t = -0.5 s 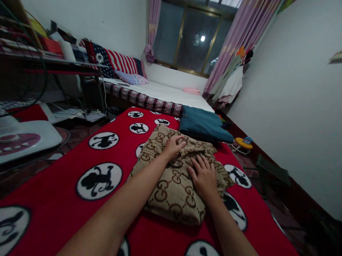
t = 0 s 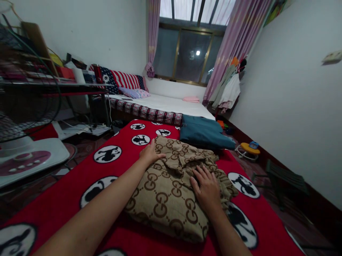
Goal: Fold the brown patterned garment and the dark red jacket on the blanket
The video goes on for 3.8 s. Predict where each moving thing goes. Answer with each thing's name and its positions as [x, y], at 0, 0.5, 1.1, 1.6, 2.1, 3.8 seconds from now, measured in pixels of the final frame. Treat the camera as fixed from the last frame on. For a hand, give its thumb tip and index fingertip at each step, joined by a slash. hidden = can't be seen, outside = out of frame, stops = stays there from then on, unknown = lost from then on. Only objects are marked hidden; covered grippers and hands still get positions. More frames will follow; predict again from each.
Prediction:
brown patterned garment: [175, 183] [175, 183] [174, 185] [174, 183] [187, 199] [202, 113]
left hand: [165, 155]/[154, 139] [159, 153]/[151, 146] [156, 169]/[147, 157] [152, 174]/[150, 148] [191, 147]/[212, 146] [181, 128]/[189, 116]
right hand: [192, 178]/[191, 170] [192, 178]/[191, 171] [199, 176]/[200, 169] [205, 184]/[215, 173] outside/[85, 251] unknown

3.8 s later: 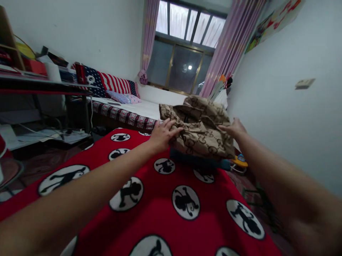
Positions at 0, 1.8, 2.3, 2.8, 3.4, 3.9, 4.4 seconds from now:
brown patterned garment: [199, 129] [192, 146] [192, 146] [173, 138] [151, 153] [124, 171] [88, 195]
dark red jacket: hidden hidden hidden hidden [144, 156] [160, 179] [211, 192]
folded teal garment: [202, 161] hidden hidden [201, 118] [164, 153] [107, 208] [107, 208]
mustard yellow garment: hidden hidden hidden hidden [108, 137] [123, 152] [117, 150]
pale pink garment: hidden hidden hidden hidden [82, 141] [93, 141] [93, 141]
left hand: [172, 144]/[182, 131] [161, 168]/[162, 154] [161, 166]/[160, 152] [145, 161]/[137, 153] [111, 162]/[106, 144] [110, 164]/[108, 155] [67, 124]/[70, 122]

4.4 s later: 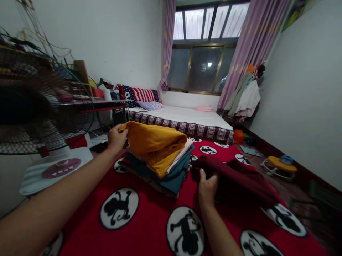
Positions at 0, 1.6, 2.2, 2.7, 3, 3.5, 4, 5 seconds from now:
brown patterned garment: [140, 174] [162, 171] [159, 154] [136, 151] stops
dark red jacket: [235, 183] [229, 184] [229, 184] [229, 184] [229, 184] [229, 184] [229, 184] [213, 184]
folded teal garment: [166, 179] [171, 157] [169, 141] [167, 145] [151, 183] stops
mustard yellow garment: [156, 144] [149, 136] [158, 128] [154, 130] stops
pale pink garment: [182, 153] [171, 142] [171, 134] stops
left hand: [128, 128]/[128, 127] [160, 164]/[162, 144] [156, 140]/[161, 136] [154, 152]/[162, 141] [165, 164]/[166, 144] [157, 152]/[166, 144] [171, 174]/[171, 167] [166, 168]/[168, 165]
right hand: [203, 168]/[213, 164] [173, 148]/[177, 141] [160, 155]/[166, 148] [161, 172]/[164, 155] [166, 196]/[162, 178] [167, 194]/[162, 179] [174, 192]/[169, 183] [192, 194]/[192, 189]

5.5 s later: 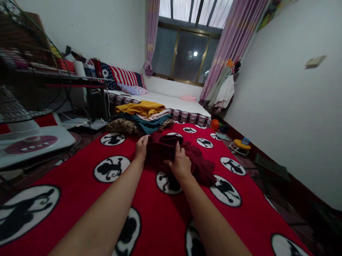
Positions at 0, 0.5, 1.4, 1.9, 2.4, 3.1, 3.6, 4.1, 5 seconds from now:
dark red jacket: [177, 155] [194, 133] [172, 162] [175, 165] [175, 151] [176, 148] [178, 154] [199, 133] [182, 143]
left hand: [147, 136]/[150, 137] [147, 135]/[150, 135] [148, 133]/[151, 136] [171, 159]/[174, 148] [149, 126]/[150, 120] [159, 152]/[160, 150] [163, 165]/[165, 167] [160, 115]/[163, 117] [159, 137]/[157, 136]
right hand: [167, 160]/[175, 145] [202, 128]/[212, 119] [173, 153]/[173, 148] [192, 151]/[194, 155] [209, 141]/[216, 133] [184, 163]/[179, 162] [198, 161]/[199, 165] [234, 128]/[241, 125] [199, 149]/[199, 148]

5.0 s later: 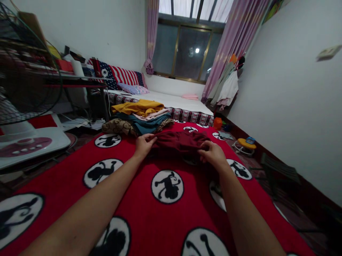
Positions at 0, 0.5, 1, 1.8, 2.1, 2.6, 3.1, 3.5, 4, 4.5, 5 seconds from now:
dark red jacket: [181, 144] [177, 148] [179, 147] [179, 162] [176, 162] [176, 166] [184, 151] [187, 152] [189, 155] [187, 153] [187, 167]
left hand: [156, 137]/[154, 136] [131, 126]/[134, 120] [169, 162]/[176, 151] [147, 107]/[153, 107] [163, 147]/[158, 131] [161, 157]/[162, 153] [169, 141]/[169, 127] [148, 162]/[162, 153] [140, 156]/[156, 154] [131, 154]/[135, 161] [114, 171]/[117, 180]
right hand: [199, 150]/[200, 149] [219, 138]/[225, 134] [207, 161]/[212, 146] [247, 133]/[250, 127] [204, 153]/[216, 145] [202, 161]/[201, 160] [210, 147]/[215, 136] [231, 173]/[222, 171] [232, 186]/[221, 175] [246, 187]/[235, 178] [287, 230]/[259, 216]

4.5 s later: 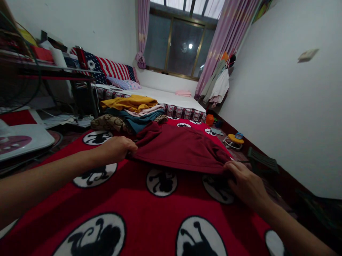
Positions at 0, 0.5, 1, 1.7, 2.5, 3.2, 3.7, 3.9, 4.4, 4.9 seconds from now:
dark red jacket: [181, 148] [180, 162] [182, 168] [179, 166] [185, 151] [185, 150] [186, 151] [185, 150] [179, 148] [181, 148]
left hand: [123, 151]/[128, 158] [106, 169]/[109, 177] [173, 164]/[173, 151] [167, 136]/[165, 124] [177, 143]/[176, 136] [178, 174]/[182, 162] [177, 172]/[182, 164] [177, 173]/[181, 162] [178, 171]/[180, 160] [148, 148]/[142, 141]
right hand: [234, 178]/[225, 170] [268, 212]/[245, 202] [225, 164]/[223, 156] [201, 144]/[207, 143] [195, 145]/[199, 140] [230, 189]/[237, 175] [283, 144]/[283, 143] [239, 119]/[247, 109] [209, 164]/[210, 159] [213, 166]/[215, 161]

